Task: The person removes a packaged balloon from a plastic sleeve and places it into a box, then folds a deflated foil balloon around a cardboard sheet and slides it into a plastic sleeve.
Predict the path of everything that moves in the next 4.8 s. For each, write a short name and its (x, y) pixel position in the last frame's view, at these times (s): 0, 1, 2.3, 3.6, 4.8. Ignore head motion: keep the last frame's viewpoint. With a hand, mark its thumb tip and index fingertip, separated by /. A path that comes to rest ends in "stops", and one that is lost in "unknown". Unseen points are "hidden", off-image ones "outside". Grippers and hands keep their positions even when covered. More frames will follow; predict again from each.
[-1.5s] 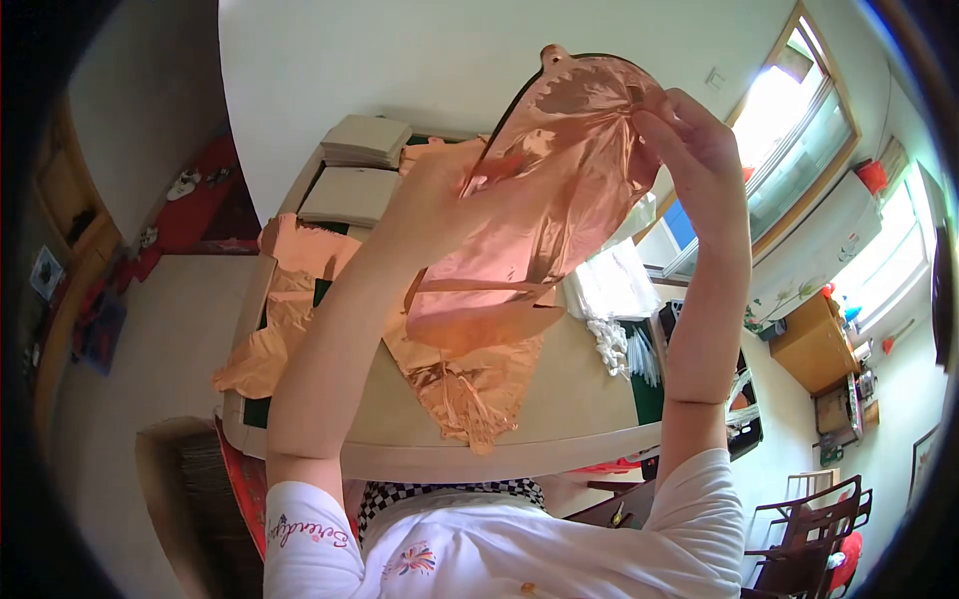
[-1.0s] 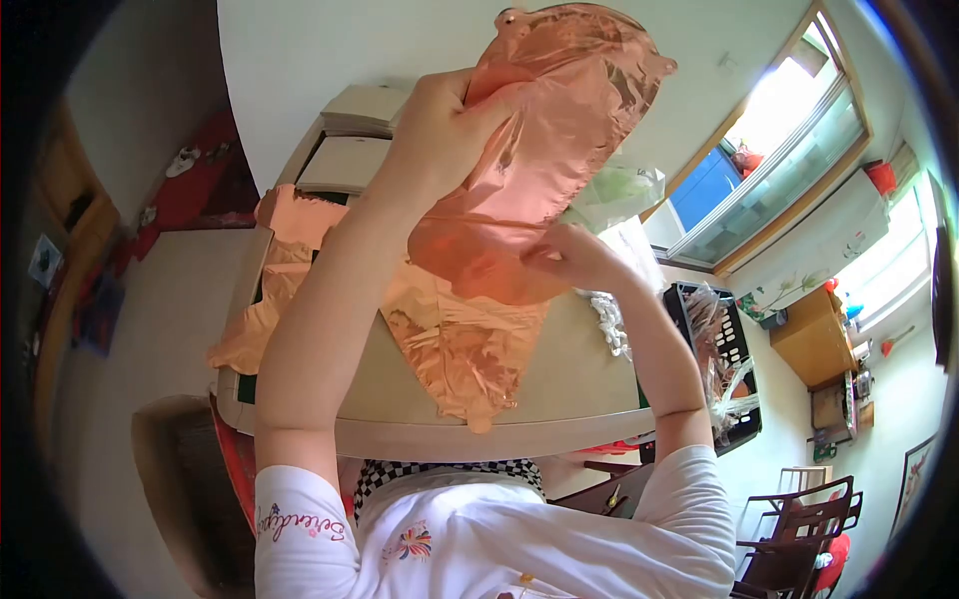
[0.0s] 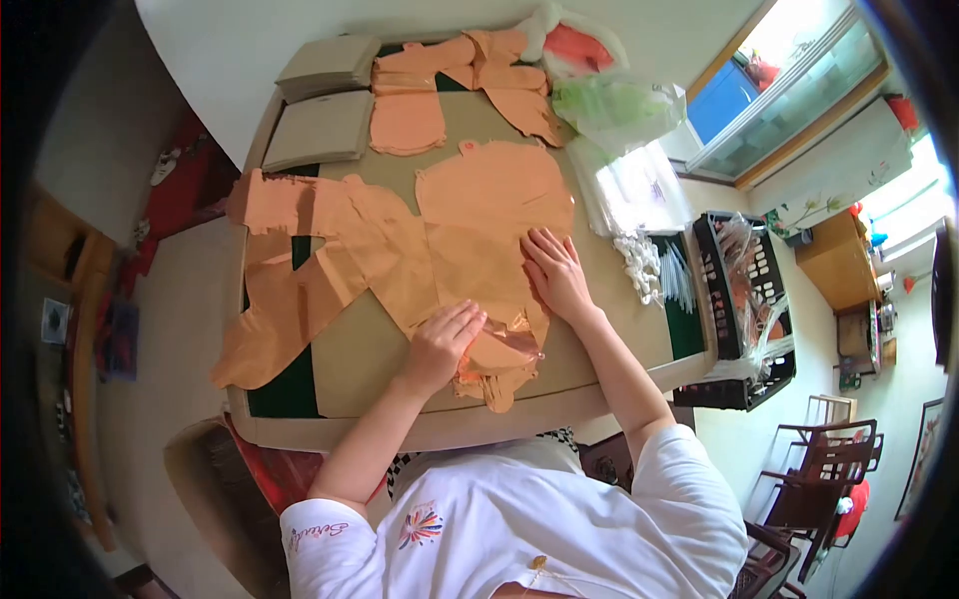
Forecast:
left hand: (472, 333)/(482, 315) (474, 339)/(483, 323) (501, 294)/(502, 260) (497, 299)/(487, 260) (497, 299)/(487, 260)
right hand: (530, 264)/(527, 239) (532, 264)/(528, 242) (534, 265)/(528, 244) (543, 248)/(554, 234) (549, 264)/(541, 236)

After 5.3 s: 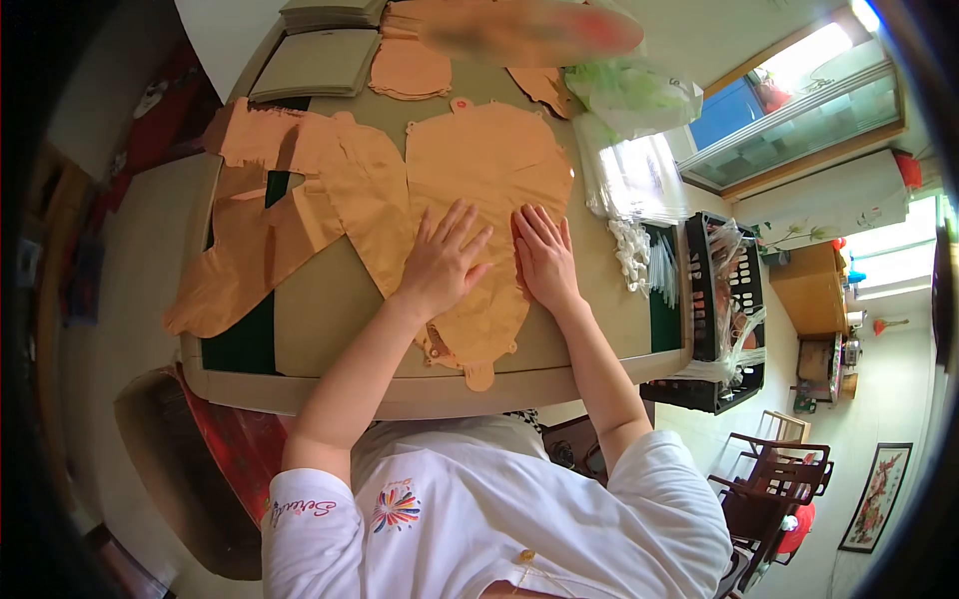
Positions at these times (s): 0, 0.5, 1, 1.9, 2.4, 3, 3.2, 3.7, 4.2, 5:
right hand: (521, 241)/(520, 214) (520, 241)/(520, 215) (535, 218)/(545, 211) (501, 246)/(497, 215) (491, 312)/(484, 284) (486, 386)/(485, 378) (487, 387)/(487, 382) (518, 242)/(522, 214) (521, 127)/(529, 117) (524, 127)/(537, 117)

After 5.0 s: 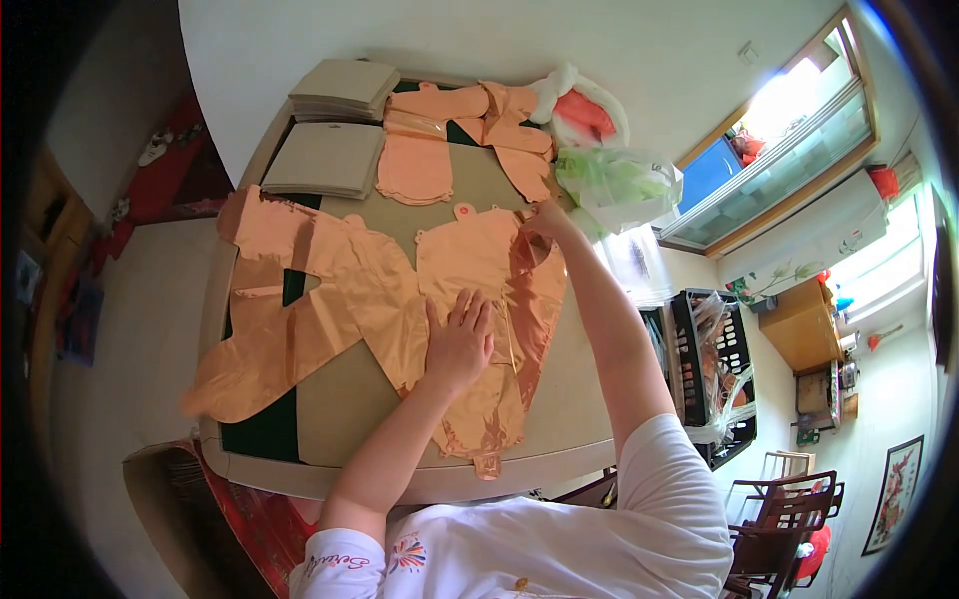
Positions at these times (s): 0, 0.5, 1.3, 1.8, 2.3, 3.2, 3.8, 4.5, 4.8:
V-shaped rose-gold foil balloon: (402, 338) (402, 338) (402, 338) (402, 338) (402, 338) (402, 338) (402, 338) (464, 358) (465, 355)
left hand: (486, 336)/(484, 303) (487, 337)/(484, 302) (489, 337)/(484, 302) (490, 337)/(483, 302) (483, 288)/(484, 263) (481, 248)/(483, 222) (483, 309)/(478, 274) stops
right hand: (520, 228)/(531, 215) (519, 191)/(520, 179) (511, 295)/(506, 269) (497, 306)/(490, 280) (498, 308)/(490, 280) (496, 311)/(490, 283) (498, 305)/(498, 278) (525, 301)/(523, 277) (516, 306)/(513, 279)

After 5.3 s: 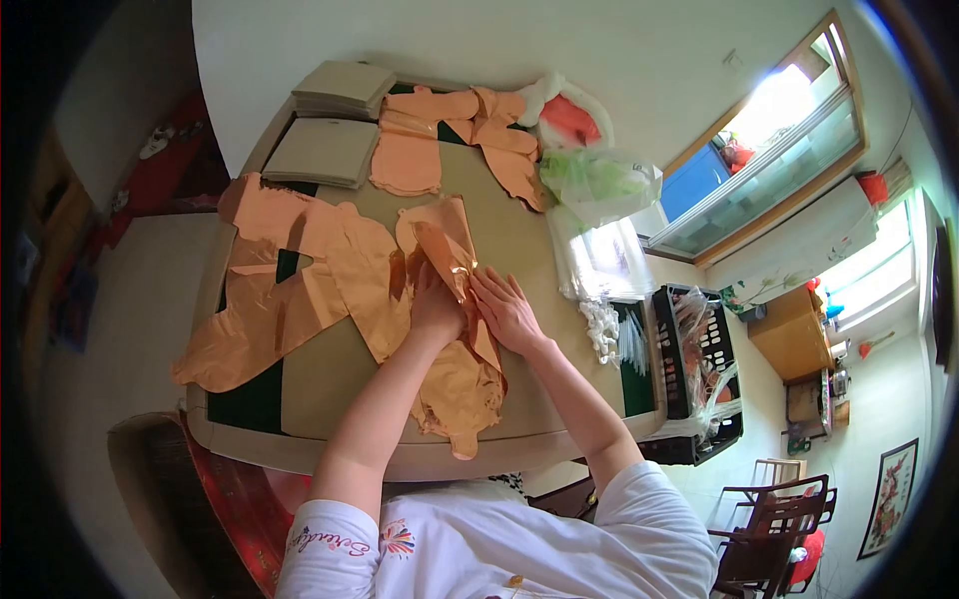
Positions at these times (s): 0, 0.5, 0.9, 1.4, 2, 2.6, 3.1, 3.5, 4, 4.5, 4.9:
left hand: (470, 298)/(463, 263) (459, 284)/(460, 269) (465, 325)/(469, 298) (465, 324)/(467, 298) (469, 324)/(470, 298) (464, 325)/(467, 298) (463, 320)/(464, 295) (465, 272)/(472, 250) (462, 249)/(469, 230) (413, 221)/(410, 211) (412, 251)/(390, 248)
right hand: (481, 303)/(475, 277) (479, 305)/(474, 279) (481, 307)/(474, 281) (517, 402)/(500, 384) (497, 362)/(486, 341) (527, 407)/(514, 394) (470, 290)/(470, 264) (471, 292)/(470, 263) (470, 292)/(470, 264) (469, 291)/(469, 267) (463, 292)/(463, 268)

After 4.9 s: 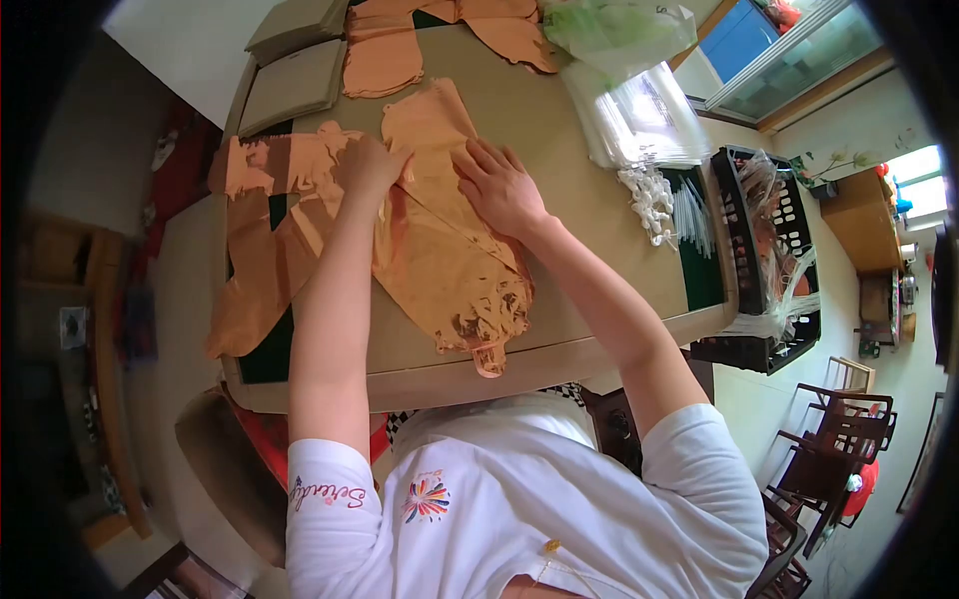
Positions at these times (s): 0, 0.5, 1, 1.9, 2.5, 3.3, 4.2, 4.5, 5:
left hand: (400, 152)/(379, 155) (407, 142)/(389, 141) (436, 122)/(424, 124) (441, 147)/(437, 132) (313, 195)/(320, 191) (413, 253)/(408, 224) (408, 239)/(405, 212) (403, 223)/(399, 200) (404, 230)/(403, 203)

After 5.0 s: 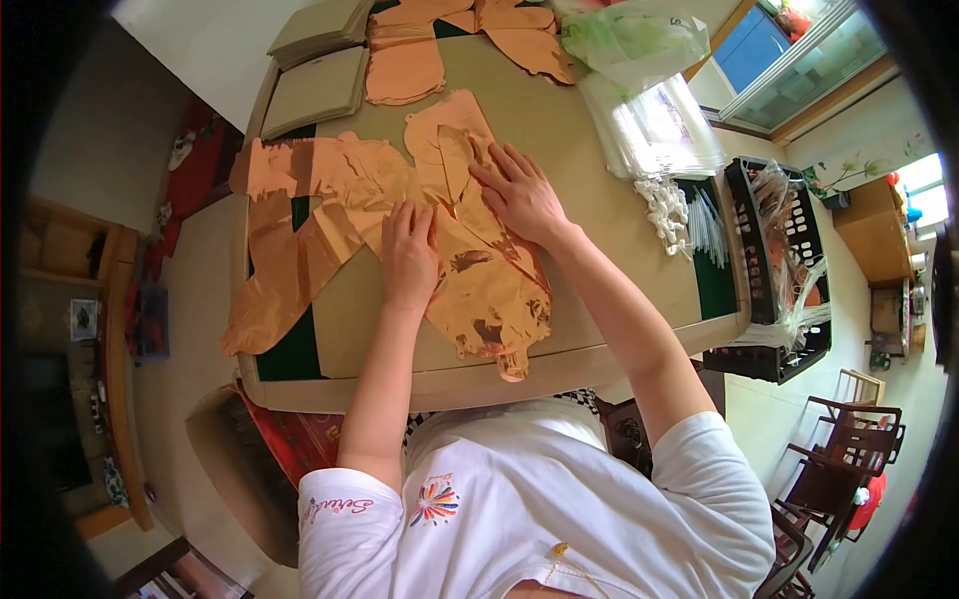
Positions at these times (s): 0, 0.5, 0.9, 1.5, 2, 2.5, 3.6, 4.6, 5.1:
V-shaped rose-gold foil balloon: (458, 261) (460, 262) (458, 262) (450, 262) (455, 261) (483, 244) stops
left hand: (426, 235)/(426, 209) (433, 229)/(428, 206) (452, 258)/(448, 234) (341, 240)/(342, 230) (382, 210)/(378, 215) (463, 186)/(451, 195) (467, 207)/(447, 174) (470, 210)/(449, 179) (459, 202)/(436, 170)

